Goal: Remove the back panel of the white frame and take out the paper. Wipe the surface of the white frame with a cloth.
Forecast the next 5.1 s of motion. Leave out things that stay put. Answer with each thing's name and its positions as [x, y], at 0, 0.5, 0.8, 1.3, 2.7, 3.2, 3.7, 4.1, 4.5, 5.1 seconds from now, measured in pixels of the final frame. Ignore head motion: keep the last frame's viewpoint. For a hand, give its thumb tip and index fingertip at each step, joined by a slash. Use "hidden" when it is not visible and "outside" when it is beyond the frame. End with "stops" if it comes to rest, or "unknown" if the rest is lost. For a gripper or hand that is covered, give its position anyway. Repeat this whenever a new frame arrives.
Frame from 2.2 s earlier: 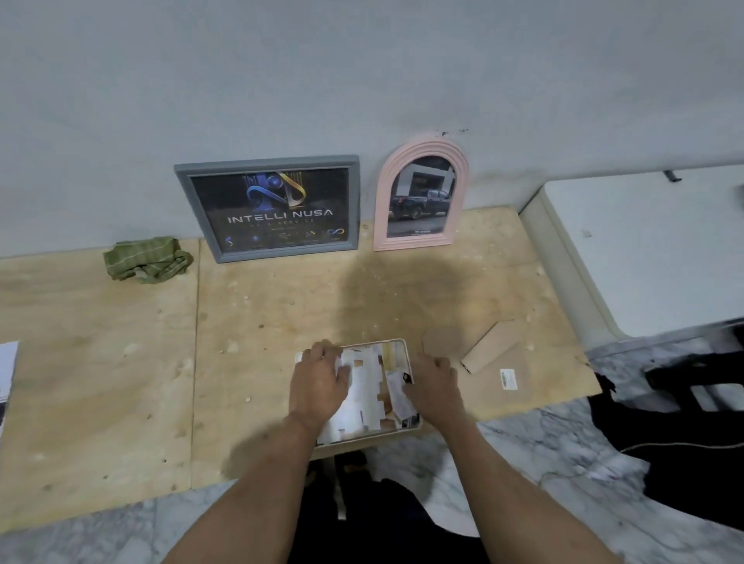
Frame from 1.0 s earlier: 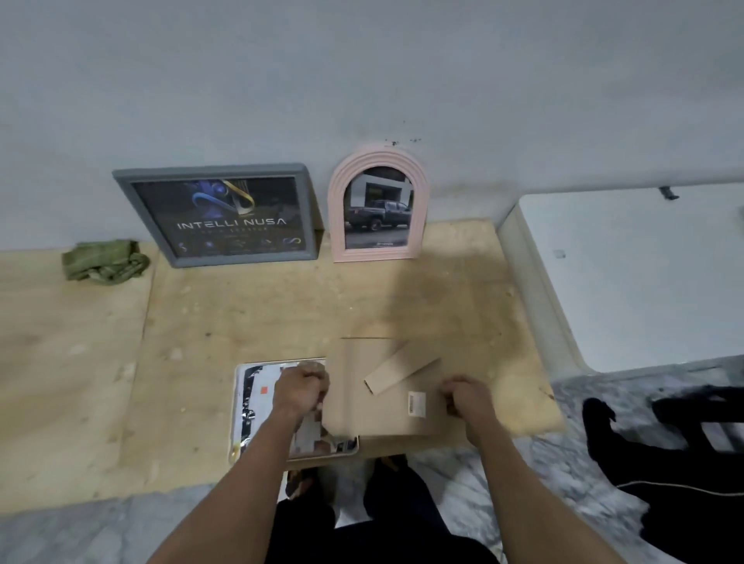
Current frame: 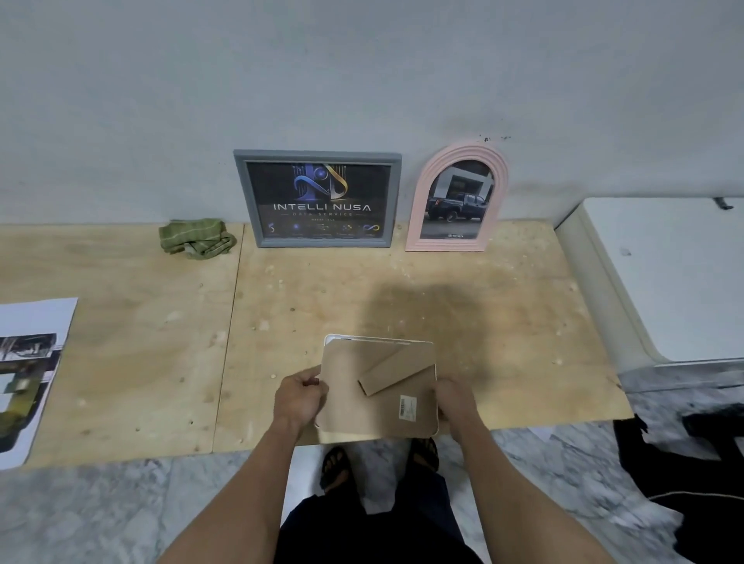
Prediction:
white picture frame: [378, 387] [376, 361] [372, 345] [376, 343] [380, 326] [312, 325] [87, 343] outside outside [64, 266]
brown cardboard back panel: [378, 390] [376, 361] [372, 346] [376, 343] [381, 326] [313, 326] hidden hidden hidden hidden
green checked cloth: [196, 238] [196, 238] [196, 238] [196, 238] [196, 238] [196, 238] [196, 238] [196, 238] [196, 238] [178, 235]
left hand: [321, 390]/[326, 370] [320, 371]/[328, 367] [329, 370]/[329, 344] [329, 358]/[332, 346] [290, 302]/[290, 297] [211, 322]/[199, 315] [86, 383]/[90, 375] outside outside [10, 273]/[17, 281]
right hand: [433, 383]/[426, 382] [421, 364]/[416, 353] [414, 375]/[418, 344] [429, 342]/[421, 345] [414, 237]/[398, 256] [339, 269]/[332, 260] [121, 416]/[102, 371] [84, 314]/[124, 368] [69, 283]/[107, 332] [181, 242]/[171, 222]

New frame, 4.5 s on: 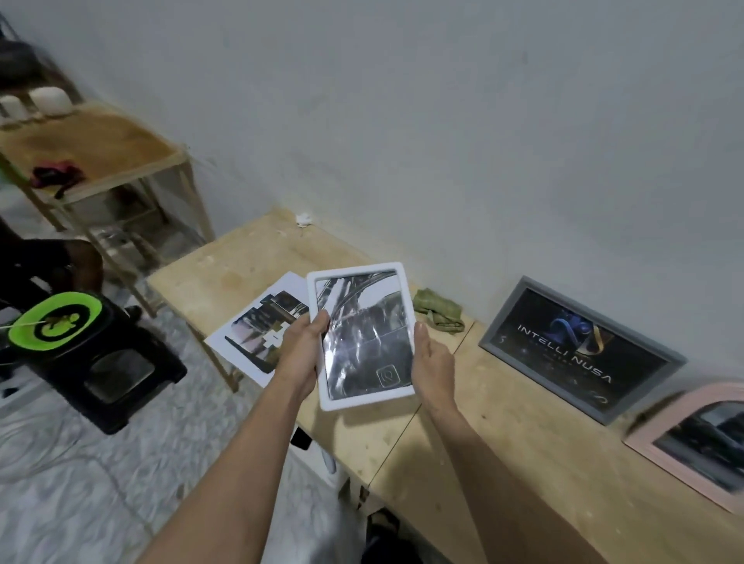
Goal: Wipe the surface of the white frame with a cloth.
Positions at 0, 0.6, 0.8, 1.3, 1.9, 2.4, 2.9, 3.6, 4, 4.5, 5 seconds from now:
white picture frame: [364, 335] [384, 297] [381, 303] [390, 305] [385, 334] [367, 325] [345, 329] [294, 310] [287, 298] [306, 310] [279, 289]
green checked cloth: [438, 309] [430, 302] [432, 307] [466, 225] [447, 271] [399, 289] [380, 271] [301, 260] [229, 335] [275, 198] [284, 308]
left hand: [325, 314]/[335, 318] [357, 281]/[358, 288] [354, 284]/[359, 289] [357, 273]/[368, 272] [345, 281]/[360, 285] [325, 272]/[336, 283] [293, 273]/[314, 275] [235, 255]/[255, 253] [214, 231]/[250, 240] [229, 218]/[273, 226] [188, 214]/[226, 224]
right hand: [421, 321]/[408, 359] [433, 310]/[431, 292] [444, 319]/[435, 302] [462, 215]/[467, 209] [461, 267]/[465, 222] [410, 310]/[380, 281] [417, 293]/[374, 230] [341, 288]/[295, 223] [252, 357]/[215, 325] [297, 249]/[253, 179] [323, 313]/[261, 270]

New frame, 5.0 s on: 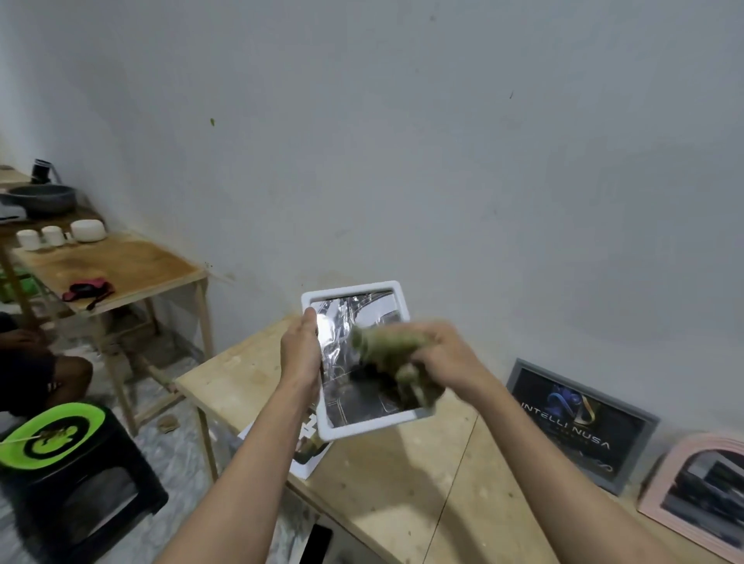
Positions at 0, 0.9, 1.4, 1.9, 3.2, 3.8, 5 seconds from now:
white picture frame: [365, 358] [402, 356] [385, 374] [365, 351] [388, 351] [396, 367] [370, 383]
green checked cloth: [396, 359] [372, 318] [416, 390] [403, 393] [408, 295] [403, 290] [357, 363]
left hand: [310, 305]/[324, 313] [337, 286]/[374, 304] [342, 313]/[348, 336] [318, 294]/[330, 315] [335, 293]/[353, 310] [346, 303]/[367, 313] [317, 319]/[337, 329]
right hand: [419, 363]/[379, 335] [363, 353]/[333, 337] [432, 382]/[395, 364] [415, 407]/[395, 388] [426, 326]/[390, 297] [407, 330]/[374, 293] [381, 358]/[347, 332]

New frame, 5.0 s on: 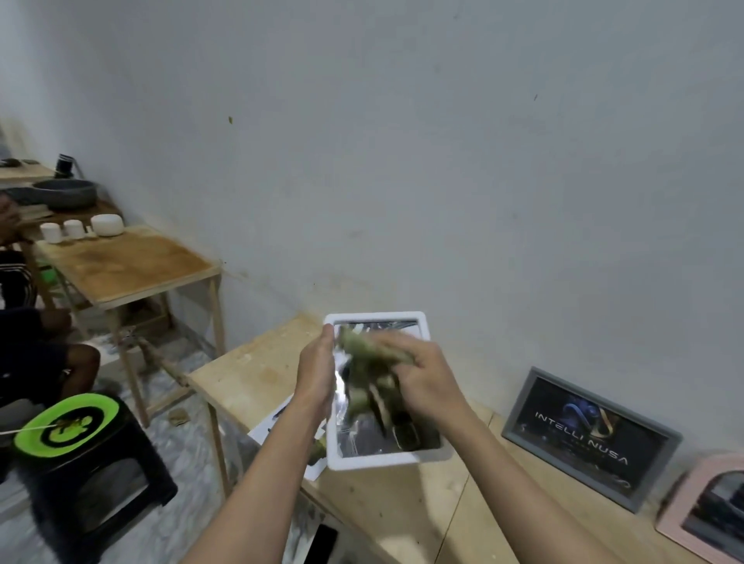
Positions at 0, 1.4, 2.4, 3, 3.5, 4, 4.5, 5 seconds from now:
white picture frame: [384, 390] [379, 367] [383, 357] [412, 358] [414, 367] [422, 379] [452, 380] [462, 396]
green checked cloth: [372, 370] [375, 351] [397, 358] [429, 375] [459, 351] [465, 386] stops
left hand: [331, 323]/[352, 333] [334, 311]/[351, 324] [339, 307]/[353, 320] [376, 318]/[384, 331] [381, 332]/[387, 341] [389, 344]/[397, 351] [420, 335]/[427, 346] [434, 370]/[437, 377]
right hand: [397, 365]/[363, 337] [405, 364]/[376, 323] [428, 385]/[395, 353] [436, 376]/[429, 362] [457, 350]/[455, 351] [453, 395]/[441, 387] [478, 378]/[470, 377] [495, 400]/[487, 396]

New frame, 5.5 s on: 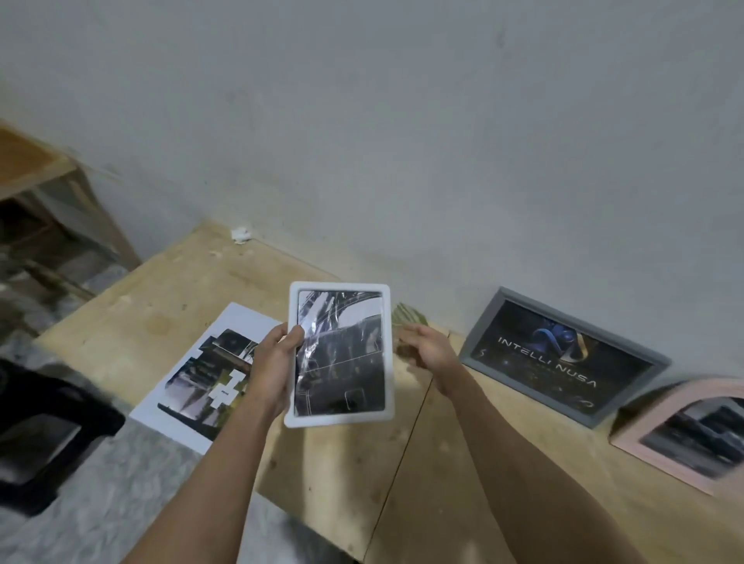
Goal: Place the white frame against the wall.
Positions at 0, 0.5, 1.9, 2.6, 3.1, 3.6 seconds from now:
white picture frame: [339, 354] [341, 347] outside outside outside outside
green checked cloth: [408, 322] [403, 326] [510, 381] hidden hidden hidden
left hand: [304, 326]/[308, 325] [307, 329]/[311, 338] outside outside outside outside
right hand: [400, 335]/[397, 328] [396, 332]/[397, 314] outside outside outside outside

